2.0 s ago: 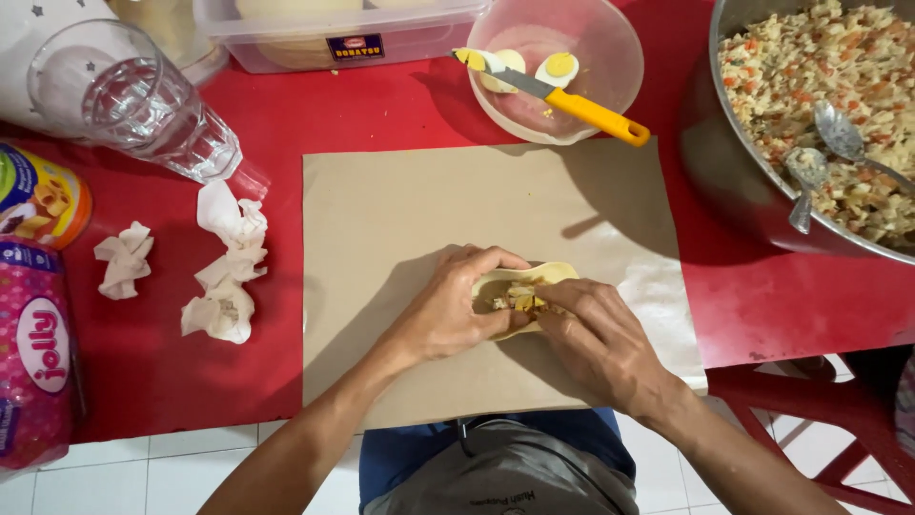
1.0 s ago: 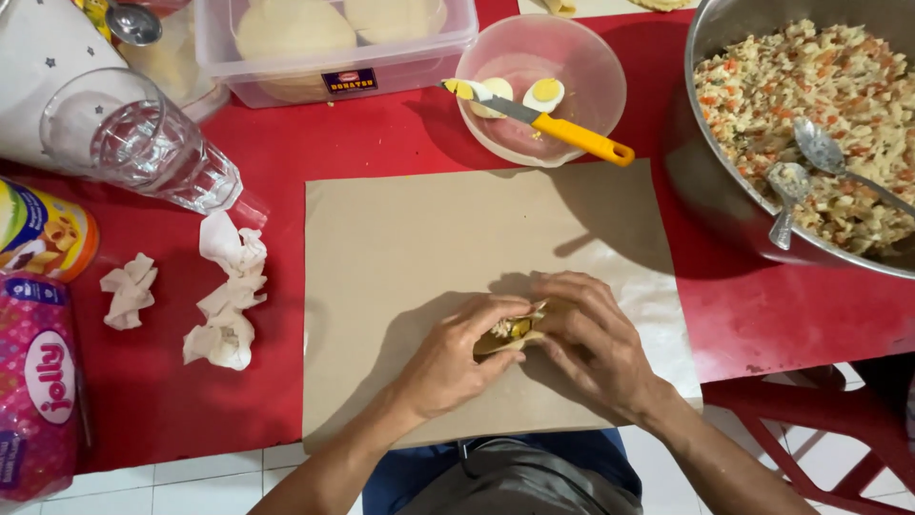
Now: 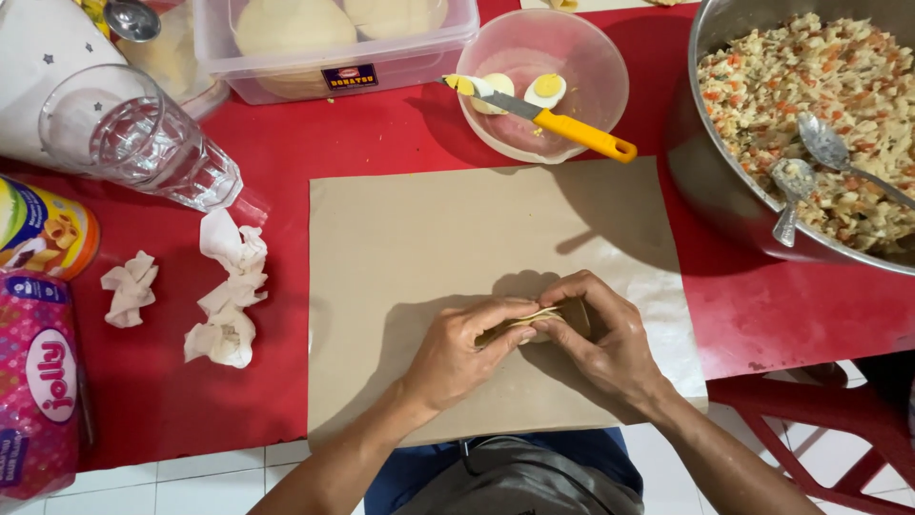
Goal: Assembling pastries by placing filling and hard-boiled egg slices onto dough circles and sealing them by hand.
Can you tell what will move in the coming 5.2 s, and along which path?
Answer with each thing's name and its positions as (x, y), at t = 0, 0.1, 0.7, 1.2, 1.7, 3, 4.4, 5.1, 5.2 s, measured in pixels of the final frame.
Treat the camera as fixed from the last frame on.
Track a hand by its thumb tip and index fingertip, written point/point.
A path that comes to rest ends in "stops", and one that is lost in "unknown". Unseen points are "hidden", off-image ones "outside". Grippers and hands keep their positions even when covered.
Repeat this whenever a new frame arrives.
filled dough pastry: (532, 323) (532, 322) (534, 322) (540, 322) (530, 321) (560, 324) (520, 325) stops
left hand: (530, 327)/(543, 307) (529, 324)/(544, 307) (530, 329)/(536, 307) (523, 318)/(533, 314) (531, 323)/(527, 306) (558, 317)/(562, 308) (510, 324)/(519, 317) stops
right hand: (539, 321)/(542, 302) (539, 321)/(541, 302) (541, 315)/(542, 311) (535, 339)/(529, 312) (532, 306)/(525, 302) (570, 318)/(565, 311) (526, 312)/(524, 306) (523, 321)/(522, 310) (521, 320)/(519, 314)

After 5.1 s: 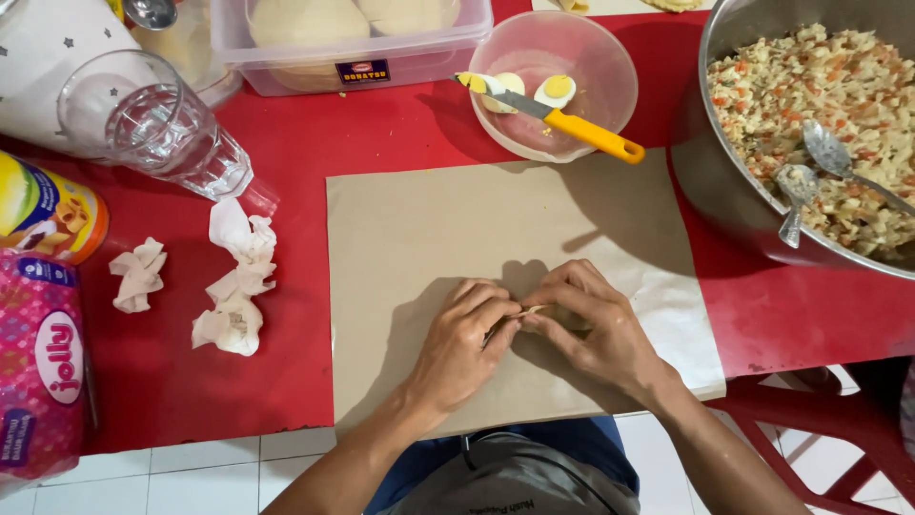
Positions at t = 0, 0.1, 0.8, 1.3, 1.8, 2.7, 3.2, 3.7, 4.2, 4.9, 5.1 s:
filled dough pastry: (530, 316) (528, 316) (531, 316) (550, 312) (523, 283) (521, 271) (516, 269) (515, 274) (513, 275) (515, 267) (512, 259)
left hand: (518, 318)/(519, 311) (518, 317)/(520, 317) (514, 313)/(512, 315) (535, 334)/(529, 293) (504, 302)/(509, 255) (516, 286)/(521, 241) (519, 287)/(518, 242) (533, 291)/(522, 257) (522, 291)/(523, 254) (515, 281)/(516, 244) (511, 276)/(513, 248)
right hand: (530, 315)/(529, 304) (528, 314)/(525, 309) (538, 304)/(530, 293) (558, 335)/(559, 290) (573, 309)/(581, 269) (574, 274)/(572, 267) (560, 263)/(558, 261) (495, 276)/(487, 263) (509, 279)/(502, 261) (528, 254)/(533, 252) (548, 244)/(529, 233)

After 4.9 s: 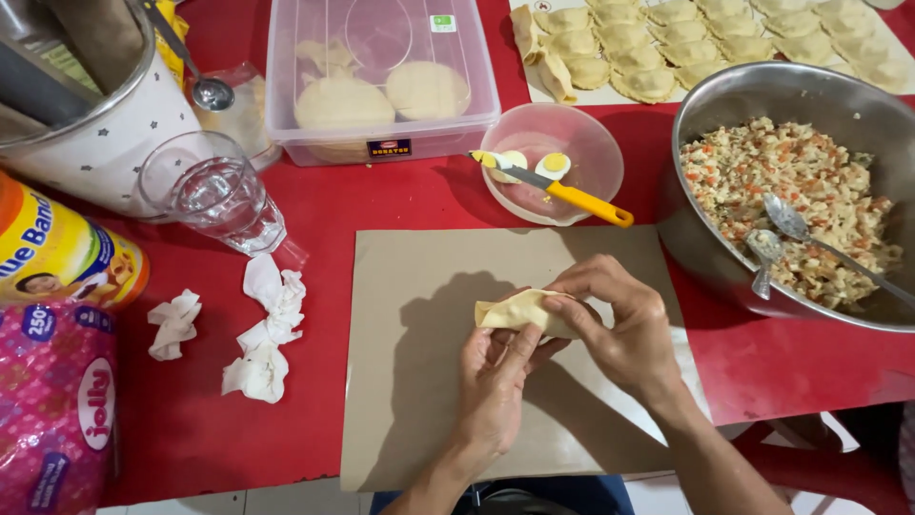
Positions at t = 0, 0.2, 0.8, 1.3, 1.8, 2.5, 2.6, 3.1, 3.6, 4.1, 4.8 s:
filled dough pastry: (532, 313) (529, 307) (528, 303) (530, 298) (537, 307) (547, 315) (549, 315) (547, 319) (558, 321) stops
left hand: (533, 326)/(530, 294) (528, 322)/(527, 297) (524, 317)/(524, 285) (524, 314)/(522, 275) (526, 323)/(526, 278) (523, 328)/(530, 280) (525, 328)/(531, 281) (528, 329)/(533, 286) (539, 335)/(544, 287) stops
right hand: (545, 302)/(548, 300) (562, 292)/(544, 283) (560, 293)/(562, 294) (578, 301)/(580, 301) (587, 317)/(589, 306) (585, 349)/(597, 316) (579, 349)/(594, 316) (611, 332)/(594, 313) (600, 333)/(603, 321) (599, 348)/(606, 312) (616, 325)/(600, 297)

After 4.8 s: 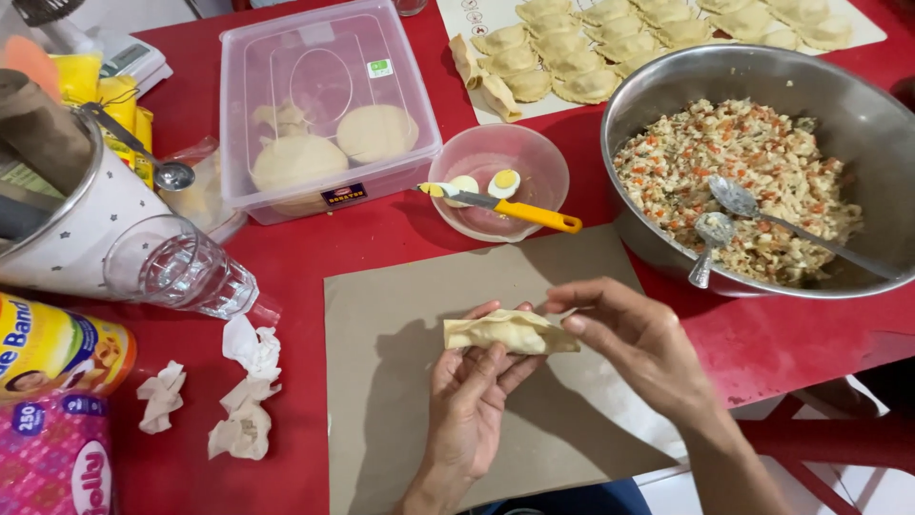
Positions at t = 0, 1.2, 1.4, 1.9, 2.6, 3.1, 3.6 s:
filled dough pastry: (510, 333) (497, 326) (500, 327) (499, 328) (499, 328) (500, 327) (526, 311)
left hand: (501, 347)/(497, 306) (533, 346)/(484, 292) (534, 352)/(488, 294) (524, 348)/(485, 295) (524, 350)/(485, 294) (524, 347)/(487, 295) (509, 335)/(499, 270)
right hand: (563, 328)/(547, 302) (546, 342)/(541, 328) (541, 338)/(542, 327) (544, 329)/(542, 327) (539, 339)/(538, 320) (544, 334)/(544, 330) (521, 336)/(503, 284)

